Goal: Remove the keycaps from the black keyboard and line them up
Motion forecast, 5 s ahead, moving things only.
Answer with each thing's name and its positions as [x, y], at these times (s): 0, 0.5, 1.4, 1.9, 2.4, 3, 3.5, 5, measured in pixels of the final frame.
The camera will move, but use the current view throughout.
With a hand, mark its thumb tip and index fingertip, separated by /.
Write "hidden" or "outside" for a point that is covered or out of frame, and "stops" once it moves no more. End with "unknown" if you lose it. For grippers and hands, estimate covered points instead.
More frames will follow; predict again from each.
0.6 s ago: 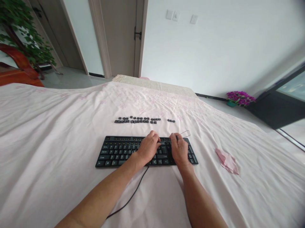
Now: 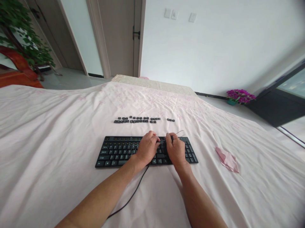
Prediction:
wire keycap puller: [172, 137] [166, 143] [166, 133] [173, 136] [178, 136] [185, 135] [185, 136] [193, 130]
wide black keycap: hidden hidden hidden [159, 141] [155, 135] [156, 119] [157, 116] [160, 122]
left hand: [159, 143]/[160, 142] [158, 143]/[159, 142] [158, 144]/[159, 142] [160, 144]/[159, 142] [155, 137]/[155, 136] [155, 121]/[157, 122] [158, 119]/[157, 117] [162, 132]/[161, 133]
right hand: [167, 134]/[167, 136] [163, 139]/[163, 142] [163, 133]/[163, 135] [168, 133]/[166, 136] unknown

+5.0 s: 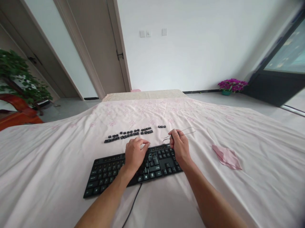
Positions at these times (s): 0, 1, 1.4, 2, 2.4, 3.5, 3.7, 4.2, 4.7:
wire keycap puller: [175, 135] [166, 144] [163, 146] [164, 146] [159, 150] [164, 149] [166, 147] [177, 140] [178, 139]
left hand: [149, 143]/[149, 144] [155, 157]/[154, 156] [155, 157]/[154, 154] [156, 156]/[156, 151] [156, 155]/[155, 153] [161, 154]/[158, 153] [160, 155]/[158, 152] [159, 150]/[158, 150] [160, 144]/[161, 145]
right hand: [172, 131]/[170, 135] [161, 145]/[160, 149] [158, 147]/[158, 151] [159, 148]/[158, 152] [154, 153]/[153, 156] [160, 149]/[158, 153] [161, 147]/[159, 151] [172, 140]/[169, 142] [174, 138]/[170, 140]

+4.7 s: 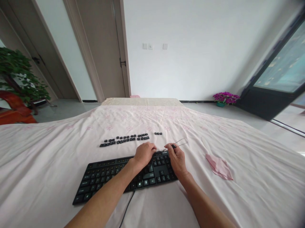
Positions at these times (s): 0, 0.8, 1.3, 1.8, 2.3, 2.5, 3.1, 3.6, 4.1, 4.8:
wire keycap puller: [173, 146] [174, 146] [174, 147] [174, 146] [175, 146] [174, 146] [176, 146] [175, 146] [173, 146] [165, 152]
small black keycap: hidden hidden hidden [159, 153] [159, 149] [161, 150] [156, 139] stops
left hand: [155, 150]/[156, 151] [154, 152]/[157, 152] [157, 155]/[156, 154] [158, 156]/[159, 153] [159, 148]/[158, 150] [161, 150]/[161, 151] [156, 141]/[157, 138] [157, 137]/[159, 134] [156, 138]/[157, 136] [153, 159]/[154, 158]
right hand: [169, 145]/[165, 147] [169, 145]/[166, 147] [170, 145]/[166, 147] [170, 145]/[167, 148] [171, 145]/[167, 148] [170, 145]/[167, 148] [172, 145]/[168, 147] [172, 145]/[168, 147] [169, 145]/[166, 148] [160, 151]/[160, 154]

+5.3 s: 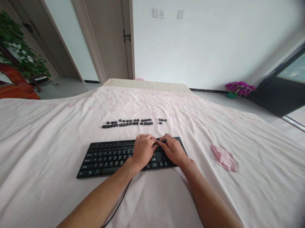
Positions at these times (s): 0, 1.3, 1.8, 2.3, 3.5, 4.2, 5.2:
wire keycap puller: [164, 141] [170, 141] [185, 135] stops
small black keycap: hidden hidden hidden hidden [159, 137] [161, 131] [161, 130]
left hand: [159, 145]/[158, 144] [162, 146]/[161, 144] [156, 140]/[157, 140] [157, 137]/[155, 139] [157, 139]/[158, 136] [159, 132]/[159, 132] [160, 129]/[163, 129]
right hand: [160, 141]/[159, 144] [165, 140]/[161, 143] [180, 133]/[176, 135] [184, 131]/[178, 133] stops

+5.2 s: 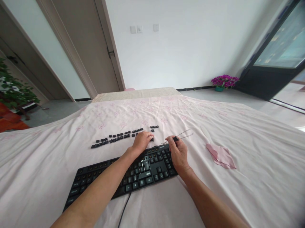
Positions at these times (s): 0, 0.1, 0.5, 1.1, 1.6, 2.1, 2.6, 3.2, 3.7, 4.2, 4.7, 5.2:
wire keycap puller: [175, 139] [175, 139] [175, 139] [175, 139] [175, 139] [175, 139] [175, 139] [172, 139] [165, 144] [159, 149] stops
small black keycap: [152, 139] [152, 139] [152, 139] [153, 139] [153, 138] [154, 138] [157, 130] stops
left hand: [152, 138]/[155, 137] [150, 137]/[154, 136] [151, 142]/[153, 138] [151, 142]/[155, 137] [152, 141]/[155, 135] [152, 140]/[156, 134] [156, 130]/[160, 123] [155, 133]/[158, 128] [149, 154]/[152, 152] [155, 155]/[156, 153] [158, 153]/[155, 155] [155, 158]/[156, 153]
right hand: [170, 137]/[167, 141] [170, 138]/[167, 141] [170, 138]/[167, 141] [169, 138]/[166, 141] [169, 138]/[166, 141] [169, 138]/[166, 140] [170, 138]/[167, 141] [167, 139]/[164, 142] [161, 145]/[158, 149] [155, 151]/[153, 154] stops

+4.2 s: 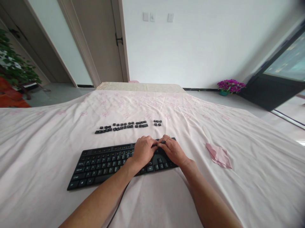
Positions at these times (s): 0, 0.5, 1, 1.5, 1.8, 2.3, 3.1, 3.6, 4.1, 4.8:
wire keycap puller: [163, 142] [162, 143] [161, 143] [164, 140] [164, 142] [166, 144] [170, 139] [171, 138] [179, 135] [163, 150]
small black keycap: hidden hidden hidden hidden hidden hidden hidden [161, 145] [159, 141] [150, 133]
left hand: [158, 147]/[159, 145] [162, 145]/[158, 147] [157, 149]/[158, 145] [156, 150]/[158, 145] [161, 148]/[159, 145] [164, 147]/[161, 144] [164, 148]/[160, 146] [162, 148]/[161, 145] [160, 143]/[158, 141] [149, 135]/[150, 132]
right hand: [160, 143]/[157, 146] [159, 144]/[156, 145] [158, 145]/[156, 147] [161, 141]/[159, 145] [160, 143]/[159, 146] [162, 144]/[159, 147] [167, 140]/[164, 145] [168, 138]/[165, 144] [175, 135]/[170, 139] [162, 145]/[163, 142]

